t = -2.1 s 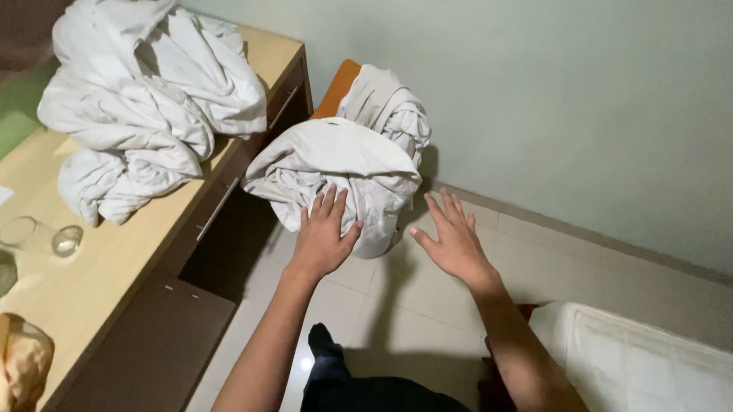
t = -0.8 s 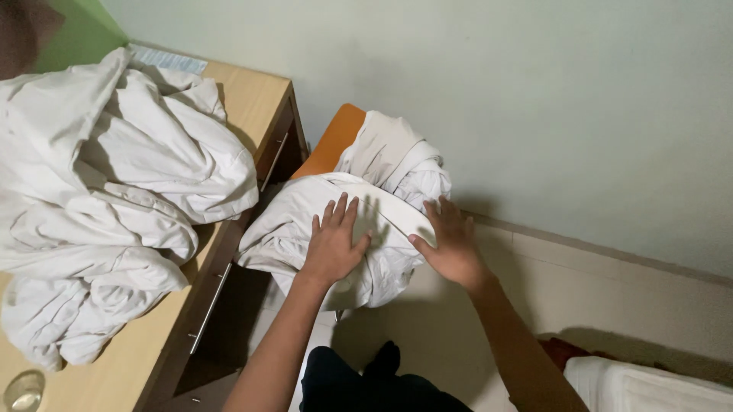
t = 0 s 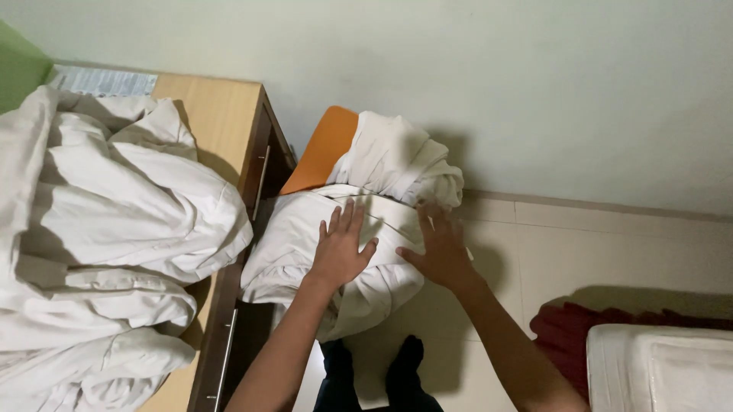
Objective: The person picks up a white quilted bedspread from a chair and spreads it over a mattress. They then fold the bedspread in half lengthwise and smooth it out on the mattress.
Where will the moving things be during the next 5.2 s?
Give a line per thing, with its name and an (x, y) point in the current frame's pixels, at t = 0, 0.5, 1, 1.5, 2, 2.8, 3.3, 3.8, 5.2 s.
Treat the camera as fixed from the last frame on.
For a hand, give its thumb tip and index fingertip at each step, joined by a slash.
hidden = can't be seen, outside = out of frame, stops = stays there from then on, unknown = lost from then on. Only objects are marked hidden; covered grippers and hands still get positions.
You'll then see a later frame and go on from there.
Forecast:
white quilted bedspread: (344, 261) (344, 261) (353, 259) (352, 259) (348, 261) (348, 260) (363, 259) (413, 266) outside
left hand: (375, 242)/(358, 207) (369, 226)/(358, 188) (347, 234)/(350, 198) (340, 237)/(340, 219) (337, 233)/(334, 214) (351, 224)/(338, 200) (380, 213)/(359, 192) (465, 215)/(434, 194) outside
right hand: (399, 252)/(423, 206) (383, 242)/(403, 195) (387, 245)/(390, 222) (380, 249)/(380, 230) (375, 238)/(382, 206) (380, 229)/(386, 218) (415, 214)/(418, 192) (510, 226)/(514, 186) outside

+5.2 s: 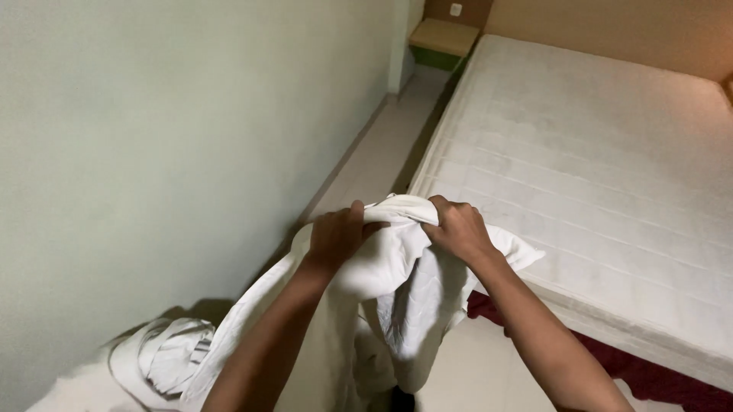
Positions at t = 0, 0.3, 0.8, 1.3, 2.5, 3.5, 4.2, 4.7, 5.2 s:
white quilted bedspread: (361, 298) (393, 295) (436, 277) (443, 261) (458, 250) (455, 255) stops
left hand: (384, 222)/(358, 218) (425, 217)/(396, 207) (461, 193)/(436, 181) (468, 168)/(447, 158) (488, 143)/(472, 134) (484, 151)/(479, 140) (492, 156)/(491, 137) (519, 162)/(522, 144) (495, 151)/(494, 131)
right hand: (429, 223)/(430, 209) (468, 223)/(472, 204) (498, 201)/(506, 186) (498, 180)/(509, 165) (511, 154)/(521, 143) (506, 164)/(520, 151) (517, 174)/(532, 156) (541, 181)/(560, 165) (522, 165)/(533, 148)

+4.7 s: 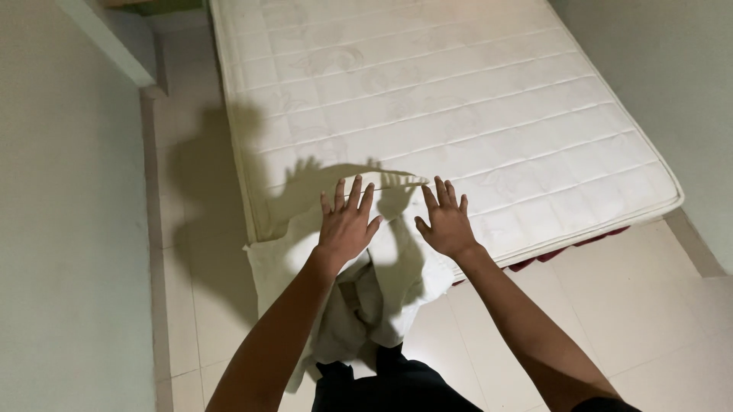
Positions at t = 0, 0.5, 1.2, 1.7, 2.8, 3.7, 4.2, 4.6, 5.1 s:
left hand: (380, 219)/(369, 185) (342, 222)/(323, 192) (178, 313)/(136, 289) (145, 314)/(110, 282) (223, 184)/(227, 146) (256, 242)/(276, 205) (251, 221)/(275, 187) (259, 218)/(289, 192) (285, 221)/(315, 193)
right hand: (417, 220)/(428, 184) (385, 215)/(385, 181) (224, 288)/(211, 249) (205, 283)/(199, 243) (276, 201)/(300, 174) (296, 273)/(329, 255) (285, 254)/(319, 244) (280, 253)/(314, 252) (302, 245)/(336, 240)

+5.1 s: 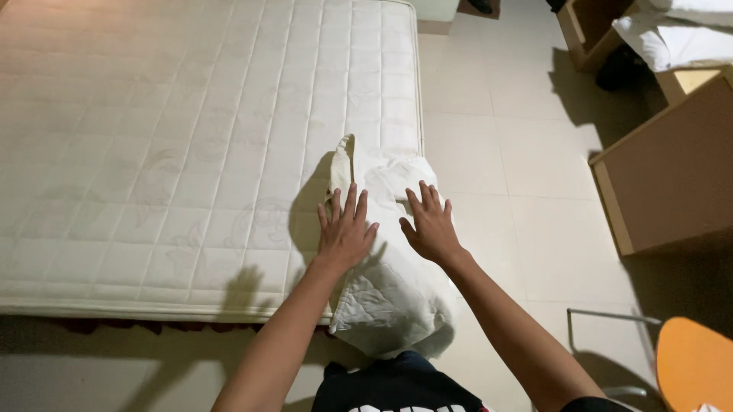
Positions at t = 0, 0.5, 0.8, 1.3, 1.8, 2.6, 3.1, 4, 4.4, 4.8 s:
white quilted bedspread: (392, 254) (392, 254) (392, 254) (392, 254) (392, 254) (389, 249) (392, 250) (356, 255) (356, 250) (358, 259)
left hand: (378, 226)/(363, 191) (329, 236)/(301, 209) (292, 256)/(258, 232) (297, 273)/(262, 256) (338, 276)/(306, 271) (348, 268)/(340, 271) (351, 270)/(347, 279) (301, 201)/(282, 218) (314, 201)/(279, 186) (316, 223)/(278, 207)
right hand: (401, 221)/(409, 190) (349, 214)/(340, 182) (313, 233)/(299, 201) (313, 245)/(294, 216) (341, 256)/(318, 237) (345, 250)/(344, 240) (346, 244)/(350, 238) (319, 160)/(336, 158) (333, 166)/(327, 148) (337, 195)/(326, 168)

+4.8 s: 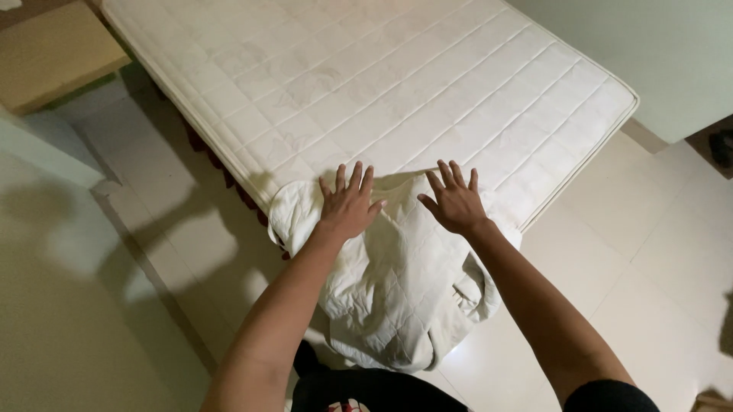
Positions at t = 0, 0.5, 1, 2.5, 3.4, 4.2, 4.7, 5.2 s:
white quilted bedspread: (395, 265) (395, 265) (395, 265) (406, 258) (376, 238) (363, 220) (337, 192) (351, 164)
left hand: (383, 204)/(368, 168) (325, 202)/(314, 174) (255, 178)/(251, 158) (306, 197)/(303, 186) (287, 129)/(274, 137) (272, 73)/(258, 83) (247, 21)/(232, 30) (272, 1)/(260, 10)
right hand: (419, 198)/(429, 170) (387, 194)/(396, 167) (319, 185)/(330, 161) (325, 194)/(329, 187) (322, 145)/(338, 141) (311, 86)/(330, 90) (292, 36)/(310, 42) (308, 17)/(324, 20)

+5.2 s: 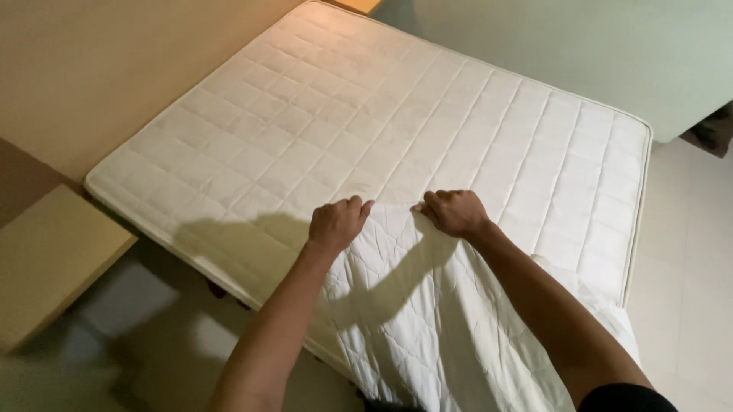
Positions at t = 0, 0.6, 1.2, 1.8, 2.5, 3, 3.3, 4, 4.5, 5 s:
white quilted bedspread: (464, 320) (421, 255) (395, 207) (451, 317) stops
left hand: (371, 203)/(354, 212) (349, 146)/(335, 155) (339, 106)/(325, 114) (345, 150)/(340, 131) (378, 183)/(374, 161) (459, 222)/(460, 197) (491, 244)/(497, 217) (598, 370)/(613, 337) outside outside
right hand: (417, 208)/(431, 204) (388, 152)/(405, 153) (375, 110)/(391, 111) (390, 154)/(396, 133) (438, 193)/(448, 172) (531, 245)/(546, 223) (583, 281)/(606, 261) outside outside outside

